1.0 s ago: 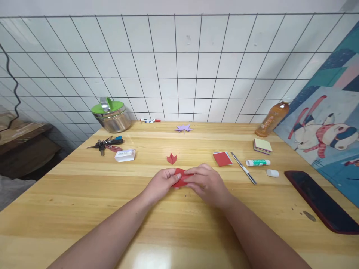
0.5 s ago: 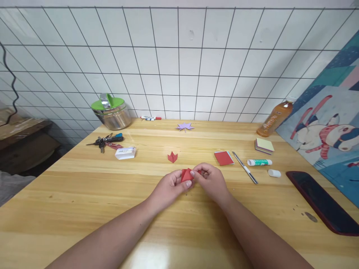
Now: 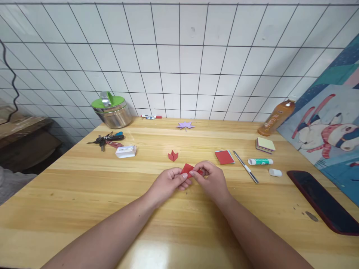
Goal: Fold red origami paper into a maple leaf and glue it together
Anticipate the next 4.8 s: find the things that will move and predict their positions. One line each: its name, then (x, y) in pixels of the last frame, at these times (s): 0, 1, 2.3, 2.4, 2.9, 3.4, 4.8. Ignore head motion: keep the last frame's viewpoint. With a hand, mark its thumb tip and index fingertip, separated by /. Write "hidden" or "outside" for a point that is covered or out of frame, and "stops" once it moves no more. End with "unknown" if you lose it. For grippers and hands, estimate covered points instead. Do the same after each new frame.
left hand: (190, 173)/(192, 177) (187, 173)/(188, 186) (183, 168)/(180, 180) (181, 166)/(178, 178) (184, 168)/(181, 179) (189, 171)/(189, 170) (189, 175)/(189, 178)
right hand: (192, 171)/(194, 170) (192, 169)/(192, 175) (190, 170)/(192, 173) (195, 167)/(198, 172) (188, 173)/(191, 176) (188, 171)/(192, 177) (190, 173)/(196, 179)

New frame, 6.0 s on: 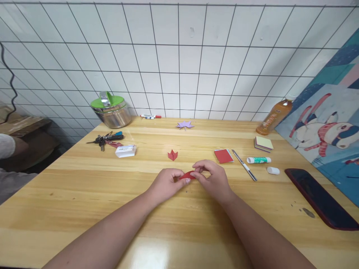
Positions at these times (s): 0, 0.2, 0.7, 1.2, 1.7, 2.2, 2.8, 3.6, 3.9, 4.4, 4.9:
left hand: (190, 179)/(186, 186) (187, 169)/(192, 182) (184, 170)/(189, 168) (184, 174)/(186, 170) (180, 180)/(184, 179) (184, 180)/(184, 182) (185, 180)/(184, 181) (186, 182)/(185, 180) (183, 182)/(185, 180) (185, 178)/(185, 178) (185, 182)/(184, 178)
right hand: (194, 171)/(193, 168) (197, 168)/(194, 170) (197, 176)/(190, 178) (196, 176)/(190, 178) (192, 178)/(190, 179) (191, 174)/(192, 176) stops

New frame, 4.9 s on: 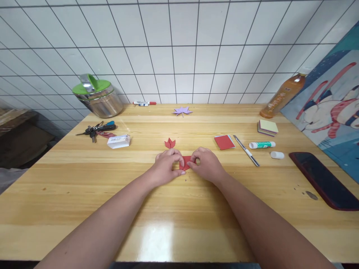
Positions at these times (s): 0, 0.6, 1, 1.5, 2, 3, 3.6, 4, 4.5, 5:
folded red origami paper: (186, 162) (185, 163) (185, 162) (185, 162) (188, 161) (193, 163) (192, 157) (193, 153) (191, 159) (193, 155)
left hand: (184, 171)/(183, 167) (197, 198)/(189, 174) (198, 194)/(189, 171) (199, 195)/(189, 171) (198, 195)/(189, 171) (182, 170)/(178, 153) (183, 161)/(184, 167) (180, 156)/(183, 156) (183, 162)/(181, 165) (179, 156)/(180, 161)
right hand: (190, 163)/(192, 164) (191, 163)/(193, 165) (191, 162)/(193, 165) (191, 162)/(193, 165) (188, 166)/(191, 155) (193, 168)/(195, 160) (189, 162)/(191, 161) (190, 158)/(188, 159) (187, 164)/(186, 163) (191, 161)/(189, 160)

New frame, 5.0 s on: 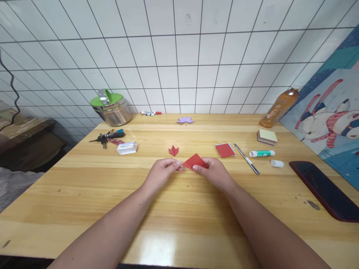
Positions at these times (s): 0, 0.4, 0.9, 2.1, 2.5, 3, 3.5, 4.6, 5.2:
folded red origami paper: (195, 161) (193, 161) (190, 168) (189, 172) (189, 173) (187, 170) (184, 173) (185, 171) (184, 174)
left hand: (181, 162)/(182, 167) (187, 165)/(188, 165) (186, 164)/(190, 166) (180, 158)/(185, 162) (183, 161)/(183, 165) (183, 162)/(186, 165) (180, 158)/(183, 165) stops
right hand: (193, 167)/(191, 167) (191, 166)/(189, 166) (189, 164)/(191, 162) (191, 164)/(190, 165) (190, 165)/(189, 164) (193, 166)/(184, 163) (192, 172)/(180, 169) (192, 171)/(182, 167) (192, 173)/(180, 171)

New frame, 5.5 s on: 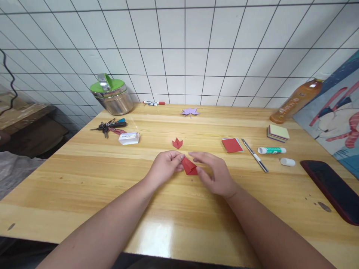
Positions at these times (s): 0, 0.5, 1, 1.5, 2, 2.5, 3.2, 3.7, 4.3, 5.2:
folded red origami paper: (190, 166) (191, 170) (193, 171) (192, 170) (193, 170) (194, 172) (193, 165) (198, 165) (197, 167) (199, 173)
left hand: (188, 156)/(188, 161) (190, 159)/(191, 165) (190, 161)/(190, 166) (188, 161)/(189, 164) (188, 161)/(188, 163) (189, 162)/(189, 165) (188, 160)/(186, 164) (186, 156)/(185, 161) (188, 163)/(187, 169) (192, 173)/(195, 172)
right hand: (198, 166)/(188, 157) (191, 165)/(188, 166) (193, 166)/(189, 167) (193, 166)/(192, 167) (194, 166)/(193, 168) (195, 164)/(193, 169) (204, 157)/(201, 157) (199, 165)/(198, 168) (197, 167)/(196, 169) (202, 171)/(201, 175)

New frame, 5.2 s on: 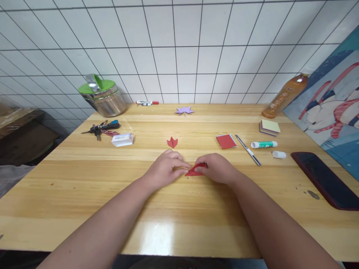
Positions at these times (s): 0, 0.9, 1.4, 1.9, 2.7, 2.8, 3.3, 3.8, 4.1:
folded red origami paper: (195, 170) (192, 166) (192, 165) (191, 164) (189, 159) (188, 159) (190, 170) stops
left hand: (188, 171)/(191, 170) (187, 171)/(190, 169) (188, 173)/(190, 168) (185, 157)/(185, 159) (187, 157)/(187, 158) (187, 157)/(189, 157) (188, 164)/(191, 167) (190, 166)/(189, 175) (191, 167)/(190, 176)
right hand: (198, 168)/(197, 172) (197, 166)/(200, 169) (197, 165)/(200, 169) (196, 163)/(200, 166) (191, 157)/(188, 160) (191, 156)/(187, 159) (192, 157)/(190, 158) (190, 159)/(190, 159) (190, 160)/(190, 160)

